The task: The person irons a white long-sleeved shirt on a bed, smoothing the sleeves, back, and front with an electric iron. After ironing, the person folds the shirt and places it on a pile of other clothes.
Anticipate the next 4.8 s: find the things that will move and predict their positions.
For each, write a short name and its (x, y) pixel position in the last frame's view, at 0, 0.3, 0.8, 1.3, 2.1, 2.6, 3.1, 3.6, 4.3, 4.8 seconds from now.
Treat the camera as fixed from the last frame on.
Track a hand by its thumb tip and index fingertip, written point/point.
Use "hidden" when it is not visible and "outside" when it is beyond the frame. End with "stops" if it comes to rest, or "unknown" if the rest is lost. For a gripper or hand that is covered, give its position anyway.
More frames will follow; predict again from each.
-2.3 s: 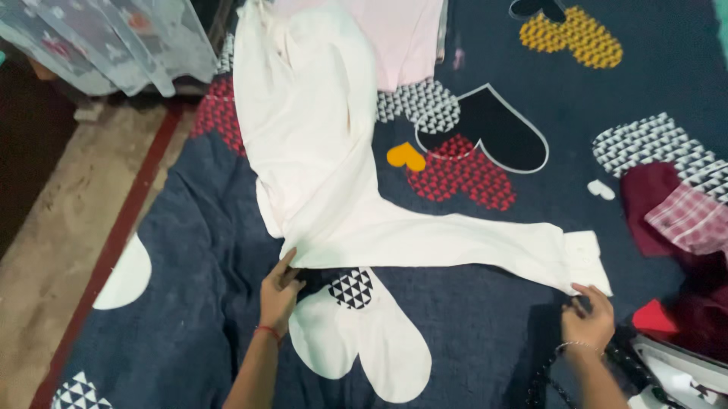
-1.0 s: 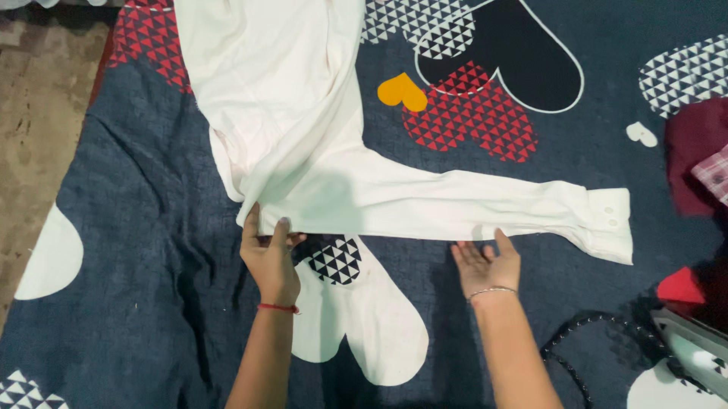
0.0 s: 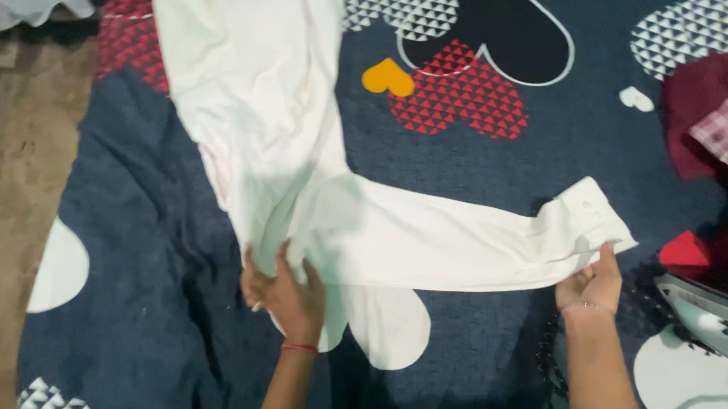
white long-sleeved shirt: (284, 159) (299, 156) (298, 152) (307, 151) (289, 158) stops
white and grey electric iron: (697, 312) (697, 312) (697, 312) outside (662, 267) (580, 231) (539, 228) (471, 233) (400, 188) (370, 197)
left hand: (307, 266)/(289, 243) (501, 221)/(510, 208) (598, 236)/(601, 236) (560, 256)/(574, 243) (473, 260)/(458, 221) (470, 259)/(454, 221) (471, 264)/(453, 225) (338, 251)/(329, 219) (339, 245)/(327, 213) (310, 240)/(287, 218)
right hand: (604, 244)/(587, 231) (625, 243)/(634, 233) (608, 294)/(619, 291) outside (662, 268)/(695, 290) (580, 219)/(597, 237) (541, 211)/(560, 226) (469, 222)/(492, 233) (398, 178)/(422, 187) (368, 186)/(394, 195)

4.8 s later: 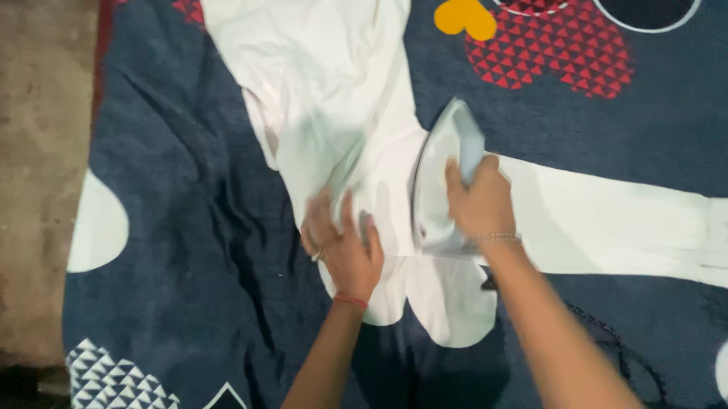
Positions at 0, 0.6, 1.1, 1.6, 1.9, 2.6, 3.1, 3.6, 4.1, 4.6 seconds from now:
white long-sleeved shirt: (347, 119) (328, 114) (329, 105) (332, 82) (325, 79) (371, 61) stops
white and grey electric iron: (449, 176) (382, 177) (332, 224) (356, 273) (423, 239) (546, 215) (620, 220) (651, 311) outside outside
left hand: (369, 219)/(345, 191) (302, 213)/(301, 212) (306, 219)/(305, 216) (306, 222)/(303, 217) (291, 226)/(273, 214) (435, 219)/(415, 174) (438, 218)/(419, 174) (439, 229)/(412, 177) (456, 261)/(420, 209) (453, 258)/(416, 208)
right hand: (449, 163)/(474, 176) (382, 165)/(410, 175) (327, 213)/(356, 214) (358, 268)/(386, 265) (427, 236)/(457, 231) (550, 207)/(579, 219) (628, 206)/(661, 222) (639, 287)/(665, 297) outside outside

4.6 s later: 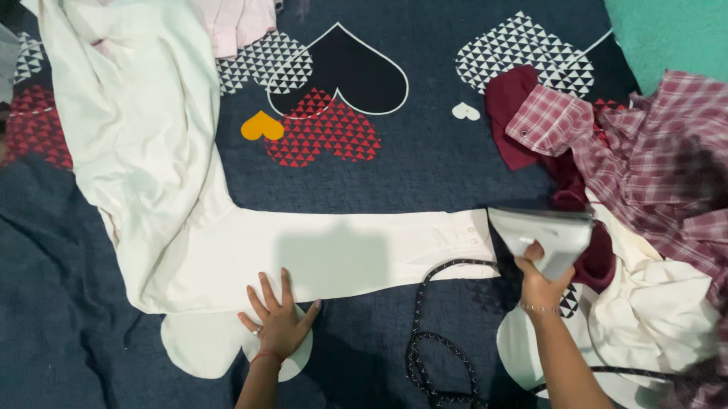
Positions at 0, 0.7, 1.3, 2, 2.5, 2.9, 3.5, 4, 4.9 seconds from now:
white long-sleeved shirt: (159, 165) (159, 165) (136, 224) outside outside outside outside outside (15, 392)
left hand: (323, 304)/(286, 272) (326, 301)/(288, 270) (236, 312)/(226, 291) (5, 340)/outside unknown
right hand: (522, 261)/(541, 249) (499, 265)/(543, 271) (361, 282)/(345, 271) (81, 285)/(55, 259) unknown

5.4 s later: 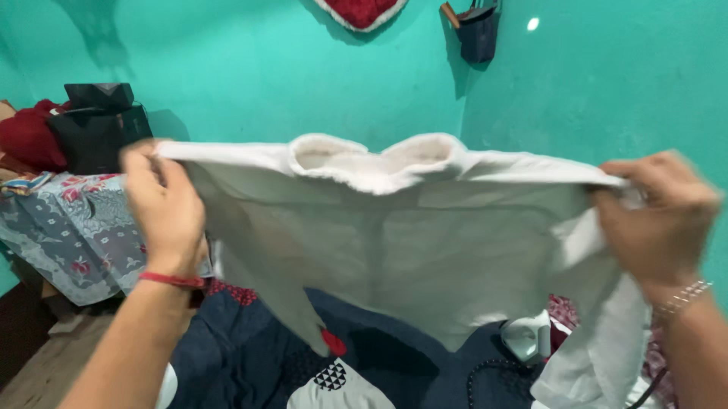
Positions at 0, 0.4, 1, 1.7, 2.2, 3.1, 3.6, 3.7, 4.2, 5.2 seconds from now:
white long-sleeved shirt: (398, 250) (349, 273) (375, 394) (386, 366) (393, 375) (405, 371) (401, 365) (401, 356) (399, 379) (394, 397)
left hand: (165, 149)/(167, 137) (189, 176)/(192, 172) (287, 277)/(285, 277) (306, 272)/(304, 270) (340, 297)/(333, 284) (289, 334)/(275, 332) (283, 318)/(278, 312) (307, 357)/(296, 344) (319, 407)/outside outside
right hand: (590, 184)/(600, 181) (528, 183)/(532, 181) (448, 283)/(448, 281) (431, 277)/(431, 272) (442, 293)/(444, 278) (357, 340)/(370, 322) (348, 353)/(363, 326) (348, 354)/(362, 326) outside/(338, 401) outside

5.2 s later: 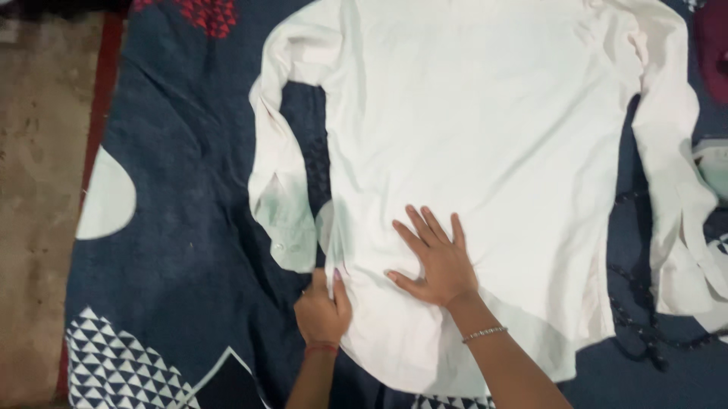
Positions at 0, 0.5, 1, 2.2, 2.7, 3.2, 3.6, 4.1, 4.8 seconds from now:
white long-sleeved shirt: (472, 159) (467, 174) (448, 226) (445, 251) (464, 208) stops
white and grey electric iron: (713, 168) (713, 168) (713, 168) (713, 168) (713, 168) (713, 168) outside outside (543, 272)
left hand: (340, 274)/(333, 277) (323, 260)/(322, 257) (315, 311)/(312, 299) outside/(434, 357) (523, 388)/(516, 341) (528, 379)/(518, 329) (528, 379)/(517, 327) (524, 375)/(518, 327) (415, 368)/(395, 323)
right hand: (389, 276)/(398, 223) (366, 312)/(359, 259) (366, 389)/(363, 349) (572, 392)/(603, 376) outside outside outside outside (599, 312)/(616, 313)

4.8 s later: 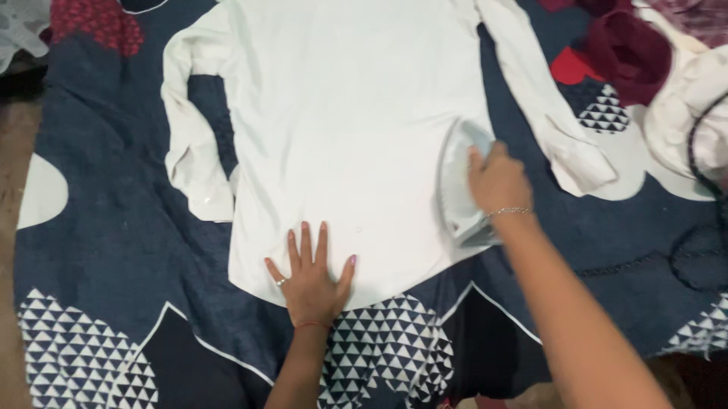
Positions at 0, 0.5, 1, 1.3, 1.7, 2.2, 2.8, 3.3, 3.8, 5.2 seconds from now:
white and grey electric iron: (469, 182) (499, 162) (508, 237) (498, 153) (458, 194) (420, 276) (412, 279) (333, 238) (280, 200) (371, 213)
left hand: (351, 260)/(322, 224) (359, 260)/(329, 225) (360, 257)/(330, 223) (361, 258)/(331, 223) (364, 256)/(332, 220) (354, 255)/(320, 221) (247, 238)/(241, 251) (230, 246)/(234, 263) (222, 245)/(226, 263) (266, 223)/(231, 189)
right hand: (473, 151)/(494, 154) (511, 119)/(535, 125) (524, 211)/(544, 210) (511, 124)/(528, 136) (463, 166)/(485, 169) (418, 247)/(440, 246) (405, 251)/(430, 251) (315, 221)/(340, 209) (252, 169)/(281, 174) (358, 190)/(386, 192)

